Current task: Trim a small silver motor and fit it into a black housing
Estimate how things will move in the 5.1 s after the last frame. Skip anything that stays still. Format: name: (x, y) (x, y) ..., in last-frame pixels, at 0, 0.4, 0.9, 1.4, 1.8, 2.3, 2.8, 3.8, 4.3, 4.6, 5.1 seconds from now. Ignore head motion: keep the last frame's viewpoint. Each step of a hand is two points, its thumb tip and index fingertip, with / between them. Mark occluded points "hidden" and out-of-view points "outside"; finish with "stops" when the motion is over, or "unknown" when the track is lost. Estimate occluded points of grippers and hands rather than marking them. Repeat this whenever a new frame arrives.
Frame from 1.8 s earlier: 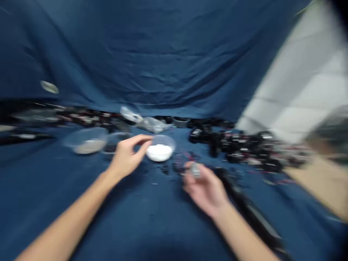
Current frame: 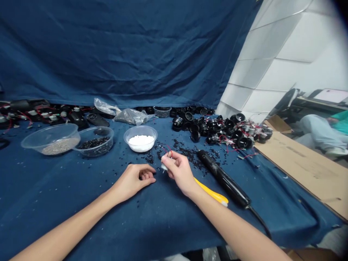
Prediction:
small silver motor with wires: (165, 165) (164, 165) (157, 169) (156, 170) (156, 172) (155, 172) (154, 173) (155, 173) (153, 174) (153, 173) hidden
left hand: (156, 179)/(157, 175) (155, 179)/(155, 174) (154, 181)/(157, 162) (153, 180)/(157, 162) (152, 182)/(157, 165) (154, 183)/(157, 168) (153, 183)/(156, 173) (154, 182)/(153, 176) (151, 183)/(151, 170) (149, 183)/(151, 168) (147, 179)/(149, 174)
right hand: (160, 158)/(164, 164) (159, 159)/(163, 164) (149, 173)/(155, 172) (150, 176)/(156, 174) (148, 178)/(156, 179) (146, 180)/(153, 180) (146, 180)/(153, 180) (147, 179)/(155, 180) (149, 177)/(153, 177) (151, 177)/(155, 174) (152, 175)/(156, 175)

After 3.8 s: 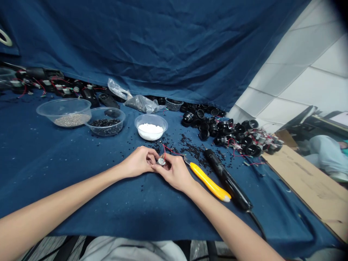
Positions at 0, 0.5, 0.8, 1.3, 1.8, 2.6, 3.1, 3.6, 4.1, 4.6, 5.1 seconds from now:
small silver motor with wires: (162, 162) (159, 163) (159, 162) hidden hidden hidden hidden (163, 160) (162, 158) (166, 155) (165, 156)
left hand: (159, 170)/(159, 165) (157, 171)/(157, 159) (154, 170)/(157, 157) (153, 166)/(154, 162) (151, 165)/(152, 161) (150, 164)/(150, 159) (152, 164)/(150, 160) (159, 169)/(154, 162) (158, 165)/(156, 169) (156, 164)/(157, 165) (155, 164)/(156, 166)
right hand: (153, 166)/(161, 168) (155, 165)/(159, 166) (157, 165)/(160, 163) (158, 163)/(161, 164) (157, 163)/(158, 164) (155, 162)/(157, 162) (155, 161)/(159, 162) (159, 156)/(162, 165) (162, 152)/(166, 165) (168, 147)/(169, 162) (167, 148)/(168, 163)

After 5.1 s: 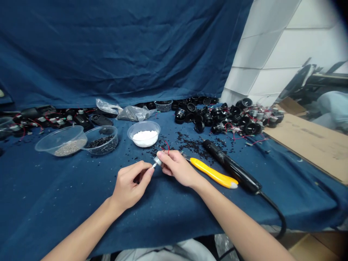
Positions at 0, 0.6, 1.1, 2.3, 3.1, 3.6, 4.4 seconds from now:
small silver motor with wires: (158, 160) (147, 157) (147, 169) (149, 196) (149, 199) (150, 201) (150, 208)
yellow utility knife: (212, 173) (212, 173) (205, 168) (187, 201) (184, 202) (185, 206) (182, 209)
tiny white plastic sleeve: (154, 165) (137, 157) (143, 160) hidden hidden hidden hidden
left hand: (151, 170)/(153, 172) (148, 156)/(150, 156) (151, 162)/(154, 168) (160, 224)/(153, 203) (167, 225)/(152, 206) (169, 231)/(153, 205) (169, 239)/(149, 213)
right hand: (157, 152)/(163, 166) (155, 164)/(155, 176) (200, 169)/(199, 164) (183, 213)/(180, 195) (179, 215)/(178, 193) (178, 219)/(177, 196) (171, 222)/(175, 199)

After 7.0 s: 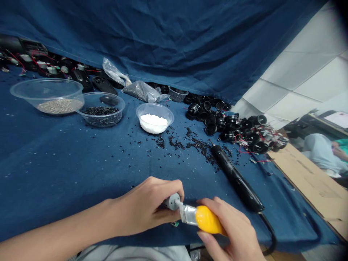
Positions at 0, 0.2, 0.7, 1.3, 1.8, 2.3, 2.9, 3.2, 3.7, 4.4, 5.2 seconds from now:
small silver motor with wires: (173, 202) (173, 202) (171, 203) (168, 206) (167, 205) (167, 207) (166, 210) (166, 210) (166, 209) (164, 167) (164, 144)
yellow utility knife: (212, 220) (211, 221) (205, 223) (205, 222) (205, 229) (204, 231) (204, 234) (204, 234) (204, 232) (247, 200) (247, 200)
round black housing: (210, 128) (210, 128) (210, 128) (210, 128) (210, 128) (210, 128) (210, 128) (210, 128) (210, 128) (210, 128) (220, 116)
tiny white plastic sleeve: (178, 202) (177, 204) hidden hidden (171, 208) (170, 210) (169, 212) (169, 212) (169, 212) (167, 160) (171, 136)
left hand: (183, 216)/(174, 209) (180, 214)/(174, 210) (197, 249)/(173, 211) (197, 238)/(167, 211) (195, 260)/(169, 211) (196, 259)/(168, 213) outside/(167, 217) (192, 253)/(167, 217) (192, 257)/(167, 215) (176, 165)/(182, 153) (172, 143)/(173, 140)
right hand: (204, 234)/(206, 205) (203, 236)/(204, 206) (201, 238)/(199, 207) (196, 234)/(196, 207) (196, 244)/(197, 212) (198, 247)/(196, 213) (195, 249)/(192, 213) (195, 251)/(192, 215) (195, 247)/(194, 215) (227, 142)/(229, 137) (209, 111)/(208, 112)

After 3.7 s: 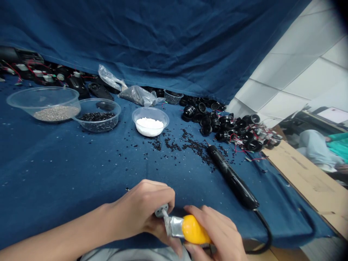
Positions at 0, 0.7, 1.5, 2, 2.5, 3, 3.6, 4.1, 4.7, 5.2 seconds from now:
small silver motor with wires: (162, 210) (159, 169) (159, 146) (160, 152) (161, 154) (158, 150) (158, 149) (157, 147) (155, 144) (155, 145)
yellow utility knife: (198, 231) (234, 196) stops
round black housing: (206, 130) (206, 130) (213, 117) (175, 137) (171, 139) (170, 139) (169, 139) (170, 139) (165, 139) (167, 139)
tiny white plastic sleeve: (165, 212) (162, 162) (165, 139) (169, 146) (170, 149) (165, 145) hidden hidden hidden hidden
left hand: (186, 254)/(163, 216) (170, 167)/(176, 154) (165, 146)/(168, 142) (165, 160)/(159, 155) (166, 159)/(160, 157) (164, 155)/(157, 155) (163, 154)/(156, 154) (161, 152)/(157, 149) (158, 150)/(155, 144) (158, 150)/(155, 145)
right hand: (190, 245)/(189, 214) (221, 142)/(222, 137) (202, 112)/(202, 113) (183, 133)/(166, 138) (181, 134)/(164, 139) (180, 135)/(167, 142) (174, 139)/(170, 146) (173, 141)/(170, 146) (169, 145)/(163, 138) (168, 147)/(162, 138)

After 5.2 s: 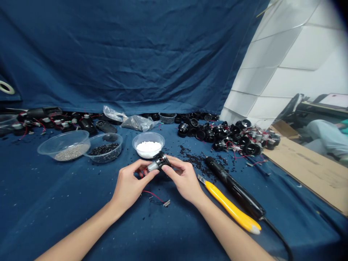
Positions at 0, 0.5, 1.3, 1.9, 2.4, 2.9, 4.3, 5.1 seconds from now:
small silver motor with wires: (153, 167) (154, 168) (153, 169) (157, 171) (157, 173) (156, 174) hidden hidden
round black housing: (162, 160) (162, 161) (162, 162) (165, 164) (165, 166) (164, 167) (161, 189) (164, 188)
left hand: (156, 171)/(153, 167) (157, 172)/(154, 169) (157, 172)/(154, 169) (160, 176)/(158, 171) (160, 176)/(159, 174) (161, 176)/(159, 174) (161, 187)/(167, 186) (161, 185)/(163, 185)
right hand: (163, 167)/(158, 160) (163, 167)/(162, 162) (163, 167)/(162, 162) (163, 169)/(162, 152) (165, 168)/(160, 155) (163, 171)/(159, 156) (160, 211)/(157, 185) (167, 185)/(162, 190)

